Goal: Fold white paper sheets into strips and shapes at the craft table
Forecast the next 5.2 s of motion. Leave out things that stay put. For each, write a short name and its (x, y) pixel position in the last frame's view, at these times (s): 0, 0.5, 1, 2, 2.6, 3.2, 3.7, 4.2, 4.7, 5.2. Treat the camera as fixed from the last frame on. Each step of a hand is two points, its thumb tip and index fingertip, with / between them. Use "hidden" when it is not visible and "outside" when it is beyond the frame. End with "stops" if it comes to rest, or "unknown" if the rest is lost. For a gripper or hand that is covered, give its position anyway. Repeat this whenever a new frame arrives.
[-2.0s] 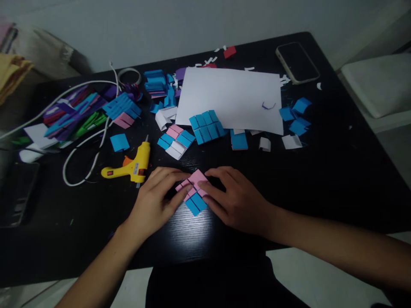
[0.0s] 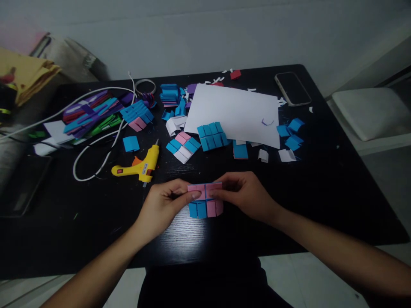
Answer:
pink and blue folded paper square: (205, 199) (206, 199) (205, 199) (211, 195) (205, 181) (200, 185) (204, 194) stops
white paper sheet: (234, 114) (234, 114) (234, 114) (234, 114) (234, 114) (236, 105) (287, 48) (171, 141) (198, 130) (173, 116)
left hand: (202, 195)/(198, 196) (197, 185)/(193, 199) (198, 190)/(196, 195) (204, 198)/(198, 207) (194, 188)/(177, 208) (194, 194)/(179, 211) (183, 189)/(190, 198) (124, 106)/(100, 25) (178, 153)/(181, 115) (155, 111)/(161, 73)
right hand: (207, 197)/(209, 189) (208, 192)/(210, 189) (208, 196)/(210, 190) (212, 185)/(210, 179) (248, 148)/(237, 133) (257, 124)/(239, 116) unknown

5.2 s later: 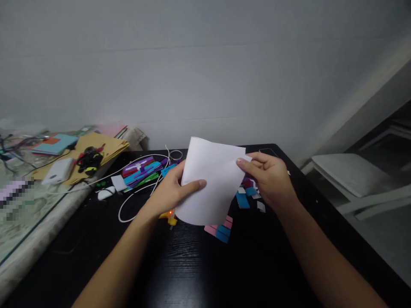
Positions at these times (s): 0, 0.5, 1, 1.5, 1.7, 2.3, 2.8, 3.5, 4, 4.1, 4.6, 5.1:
white paper sheet: (209, 181) (205, 189) (204, 188) (204, 188) (205, 188) (225, 210) (225, 204) (225, 205) (226, 205) (226, 205) (228, 201) (233, 197)
left hand: (205, 181)/(205, 165) (203, 175)/(196, 163) (204, 176)/(195, 162) (207, 178)/(195, 162) (207, 178)/(195, 163) (208, 197)/(224, 182) (209, 188)/(216, 177) (210, 188)/(216, 178) (211, 188)/(218, 179) (211, 189)/(219, 180) (213, 192)/(211, 175) (200, 169)/(196, 171)
right hand: (235, 160)/(236, 160) (228, 166)/(229, 163) (228, 166)/(230, 166) (228, 168)/(228, 162) (228, 168)/(228, 162) (219, 188)/(218, 172) (222, 182)/(221, 177) (223, 184)/(218, 180) (223, 183)/(219, 179) (222, 182)/(220, 174) (227, 176)/(227, 178) (248, 155)/(247, 157)

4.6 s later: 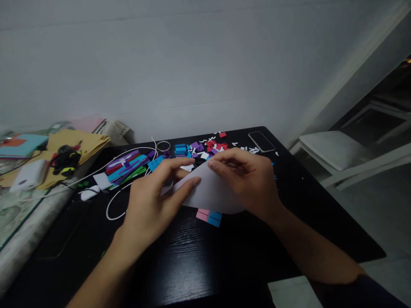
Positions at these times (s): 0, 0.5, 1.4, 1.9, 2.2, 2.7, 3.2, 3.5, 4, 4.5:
white paper sheet: (209, 188) (217, 183) (215, 183) (212, 247) (200, 204) (200, 213) (190, 183) (201, 186) stops
left hand: (196, 181)/(193, 163) (181, 157)/(177, 160) (183, 155)/(182, 168) (214, 192)/(200, 207) (193, 185)/(183, 193) (193, 181)/(186, 186) (177, 157)/(173, 153) (191, 174)/(188, 156) (192, 182)/(197, 162) (193, 181)/(198, 163)
right hand: (208, 162)/(209, 164) (231, 137)/(231, 140) (234, 134)/(234, 138) (199, 188)/(203, 184) (213, 153)/(219, 155) (200, 194)/(194, 176) (209, 179)/(210, 159) (213, 164)/(204, 152) (214, 169)/(202, 162) (215, 170)/(202, 164)

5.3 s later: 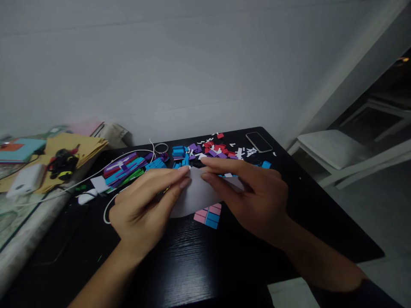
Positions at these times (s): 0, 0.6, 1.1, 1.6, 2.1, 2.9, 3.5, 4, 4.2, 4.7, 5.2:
white paper sheet: (196, 192) (193, 197) (181, 182) (180, 186) (190, 241) (201, 286) (203, 269) (199, 268) (201, 273) (206, 265) (209, 265)
left hand: (184, 181)/(188, 168) (189, 179)/(189, 167) (150, 154)/(148, 155) (149, 153)/(148, 155) (168, 206)/(173, 202) (168, 242)/(167, 252) (169, 236)/(170, 242) (178, 244)/(176, 232) (200, 266)/(204, 242) (203, 258)/(205, 235) (204, 256)/(206, 232)
right hand: (207, 174)/(200, 164) (204, 177)/(191, 175) (208, 161)/(213, 152) (212, 148)/(211, 152) (195, 198)/(198, 194) (227, 244)/(228, 237) (232, 231)/(231, 215) (209, 258)/(201, 242) (208, 264)/(198, 245) (214, 253)/(201, 235) (224, 246)/(215, 228)

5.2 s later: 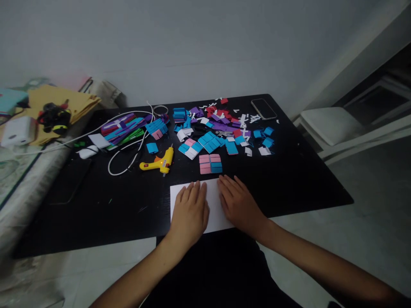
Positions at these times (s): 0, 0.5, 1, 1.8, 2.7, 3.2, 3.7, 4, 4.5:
left hand: (203, 201)/(206, 184) (207, 199)/(209, 183) (199, 197)/(196, 183) (181, 200)/(176, 186) (181, 200)/(174, 187) (181, 200)/(174, 187) (181, 200)/(174, 188) (180, 200)/(174, 187) (180, 203)/(188, 186)
right hand: (222, 194)/(214, 181) (225, 192)/(215, 183) (227, 190)/(218, 182) (210, 198)/(200, 188) (219, 191)/(214, 182) (222, 189)/(216, 182) (226, 188)/(220, 181) (225, 189)/(218, 182) (203, 196)/(193, 188)

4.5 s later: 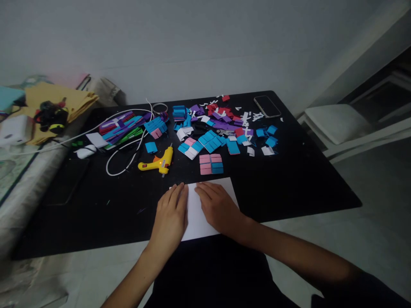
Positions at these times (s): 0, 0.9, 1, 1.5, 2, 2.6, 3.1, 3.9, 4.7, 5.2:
left hand: (180, 204)/(188, 187) (181, 204)/(188, 186) (181, 203)/(187, 187) (182, 202)/(188, 185) (189, 202)/(198, 185) (198, 199)/(204, 184) (184, 200)/(184, 185) stops
right hand: (204, 198)/(193, 189) (227, 189)/(217, 182) (226, 189)/(218, 182) (228, 189)/(219, 183) (224, 191)/(216, 185) (220, 190)/(211, 184) (231, 187)/(223, 182) (206, 190)/(199, 182) (209, 183)/(210, 185) (212, 178)/(216, 184)

